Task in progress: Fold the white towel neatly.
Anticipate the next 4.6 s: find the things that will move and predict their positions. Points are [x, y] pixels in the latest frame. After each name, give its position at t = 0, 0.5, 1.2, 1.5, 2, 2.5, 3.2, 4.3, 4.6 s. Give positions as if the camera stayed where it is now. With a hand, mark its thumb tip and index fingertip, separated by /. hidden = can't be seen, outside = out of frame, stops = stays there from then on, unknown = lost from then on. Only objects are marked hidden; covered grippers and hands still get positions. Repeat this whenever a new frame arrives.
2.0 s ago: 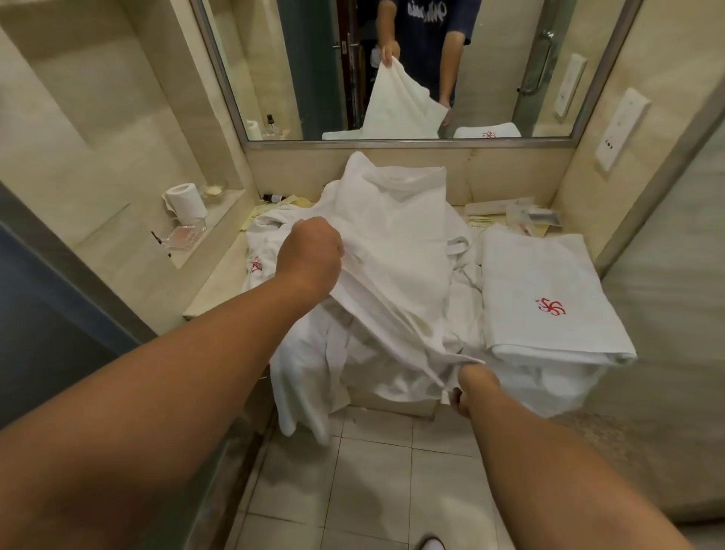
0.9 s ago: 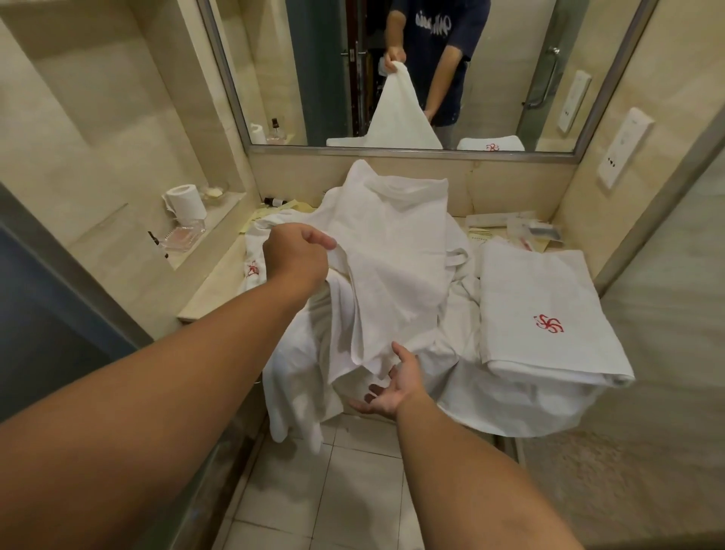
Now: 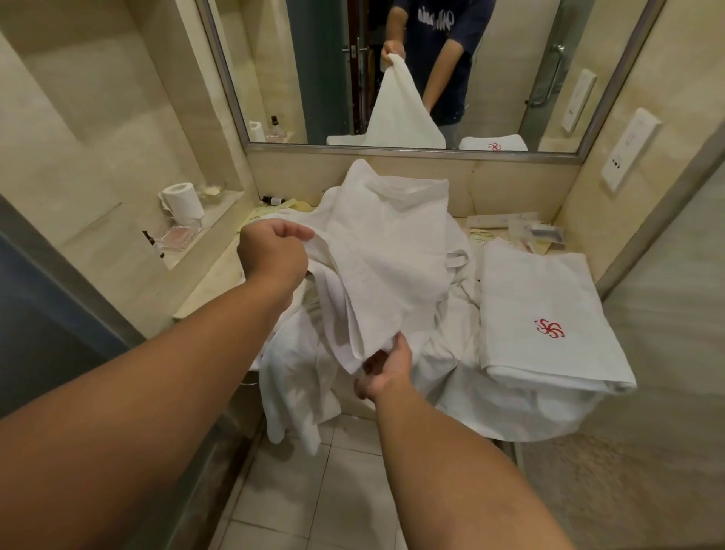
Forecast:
white towel with blue flower logo: [379, 263] [383, 282] [391, 263] [393, 267] [395, 263] [390, 285] [390, 298] stops
left hand: [278, 256]/[310, 235] [287, 305]/[316, 282] [384, 298]/[379, 310] [362, 294]/[371, 303] [406, 315]/[399, 325] [414, 357]/[417, 354] [354, 334]/[363, 339] [317, 273]/[316, 274] [314, 330]/[320, 290]
right hand: [389, 325]/[365, 336] [440, 330]/[448, 339] [382, 313]/[377, 322] [417, 308]/[419, 306] [451, 318]/[436, 305] [434, 359]/[431, 305] [461, 390]/[441, 383] [446, 432]/[443, 407] [470, 403]/[468, 393]

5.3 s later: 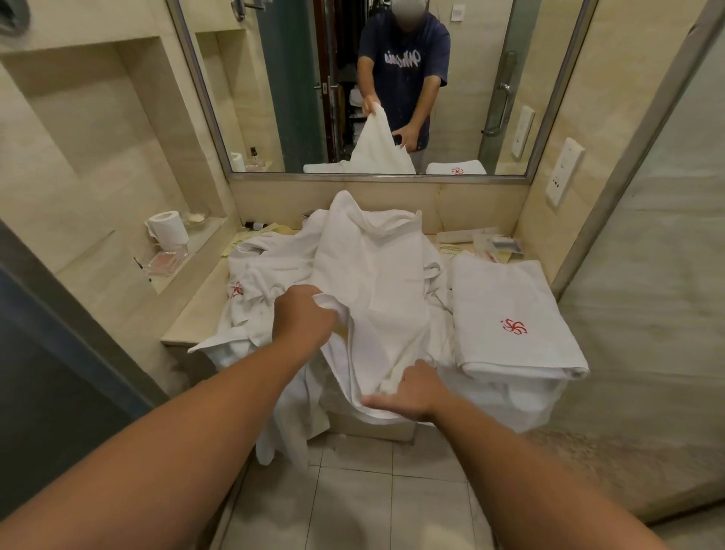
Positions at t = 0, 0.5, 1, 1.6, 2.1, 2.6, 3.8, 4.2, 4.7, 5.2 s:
white towel with blue flower logo: [374, 304] [373, 301] [365, 293] [364, 318] [364, 322] [372, 308] [365, 299] [364, 322] [365, 304] [370, 295]
left hand: [328, 317]/[328, 317] [314, 310]/[325, 304] [282, 332]/[289, 316] [268, 370]/[286, 357] [287, 351]/[313, 339] [321, 307]/[342, 293] [271, 340]/[281, 343] [284, 385]/[290, 364] [299, 331]/[298, 317] [330, 264]/[319, 251]
right hand: [360, 394]/[403, 397] [376, 378]/[404, 382] [454, 338]/[456, 353] [466, 390]/[460, 401] [422, 432]/[416, 410] [375, 396]/[358, 394] [473, 350]/[469, 366] [472, 394]/[464, 386] [436, 348]/[432, 363] [441, 279]/[431, 291]

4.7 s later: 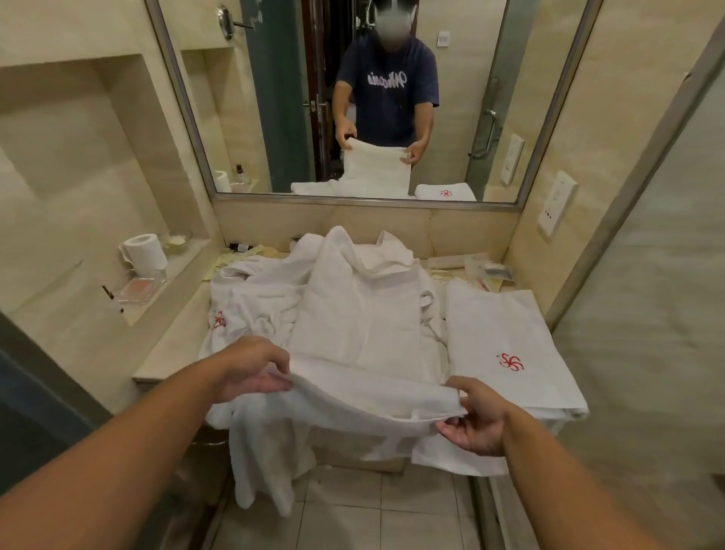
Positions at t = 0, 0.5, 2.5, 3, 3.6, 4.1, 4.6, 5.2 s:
white towel with blue flower logo: [360, 346] [363, 328] [398, 345] [380, 330] [369, 321] [374, 305] [411, 288] [509, 301]
left hand: [289, 378]/[287, 360] [321, 296]/[309, 282] [328, 335]/[328, 344] [320, 267]/[335, 313] [351, 279]/[332, 303] [369, 277]/[367, 261] [419, 237]/[405, 222] [473, 275]/[456, 268]
right hand: [436, 395]/[432, 411] [435, 311]/[425, 323] [493, 337]/[476, 333] [449, 295]/[425, 320] [405, 294]/[436, 290] [383, 291]/[384, 251] [430, 273]/[430, 254] [541, 241]/[539, 251]

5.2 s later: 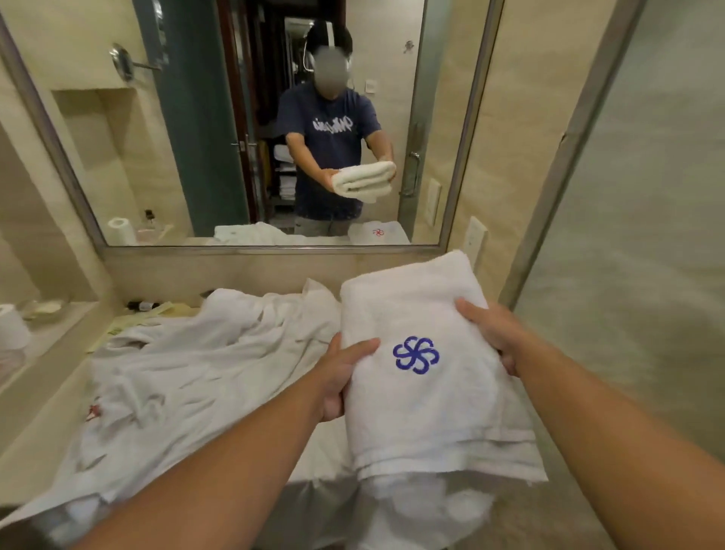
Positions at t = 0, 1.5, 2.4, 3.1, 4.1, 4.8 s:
white towel with blue flower logo: [428, 369] [418, 388] [410, 394] stops
white towel with blue flower logo: [278, 369] [278, 369] [156, 258] [7, 197] [35, 442] [110, 286]
left hand: [385, 344]/[371, 333] [364, 411]/[366, 399] [228, 387]/[233, 383] [228, 394]/[232, 388] [326, 333]/[296, 331] [208, 213]/[209, 237]
right hand: [455, 300]/[455, 307] [419, 380]/[424, 366] [289, 344]/[304, 329] [302, 282]/[298, 286] [313, 354]/[323, 342] [314, 269]/[321, 272]

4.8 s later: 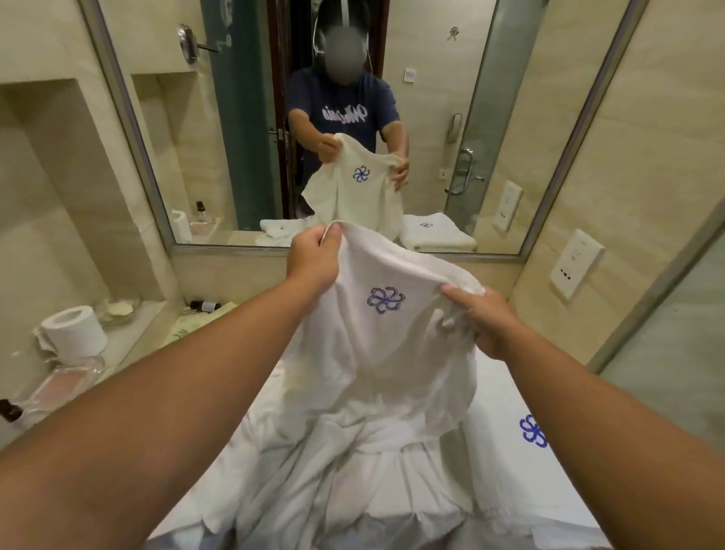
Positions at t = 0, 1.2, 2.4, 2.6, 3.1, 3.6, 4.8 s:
white towel with blue flower logo: [379, 357] [409, 366] [391, 386] [387, 381] [393, 392] [394, 382] [376, 368]
left hand: [332, 224]/[332, 250] [347, 340]/[358, 342] [311, 392]/[319, 398] [307, 356]/[318, 366] [388, 331]/[366, 342] [299, 359]/[306, 350] [272, 310]/[281, 308]
right hand: [442, 289]/[444, 291] [483, 244]/[469, 255] [453, 313]/[463, 313] [455, 311]/[462, 316] [384, 338]/[389, 338] [478, 312]/[480, 306] [465, 286]/[458, 285]

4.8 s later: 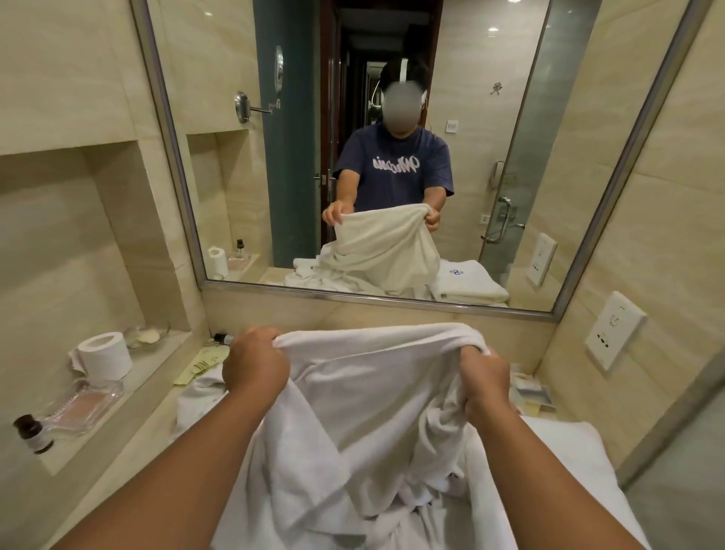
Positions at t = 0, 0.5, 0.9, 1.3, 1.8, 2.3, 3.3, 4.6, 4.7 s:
white towel with blue flower logo: [362, 431] [376, 429] [378, 426] [366, 397] [365, 426] [348, 441] [380, 456] [389, 473] [388, 476]
left hand: [268, 356]/[276, 355] [338, 402]/[334, 378] [298, 368]/[310, 377] [302, 254]/[309, 253] [266, 325]/[282, 326] [229, 299]/[248, 289] [371, 368]/[382, 360] [391, 395]/[408, 388] [391, 399]/[397, 386]
right hand: [470, 348]/[462, 347] [441, 335]/[438, 350] [460, 335]/[454, 351] [496, 352]/[486, 345] [494, 352]/[483, 338] [455, 450]/[440, 423] [444, 319]/[424, 336] [385, 365]/[384, 376] [381, 365]/[381, 380]

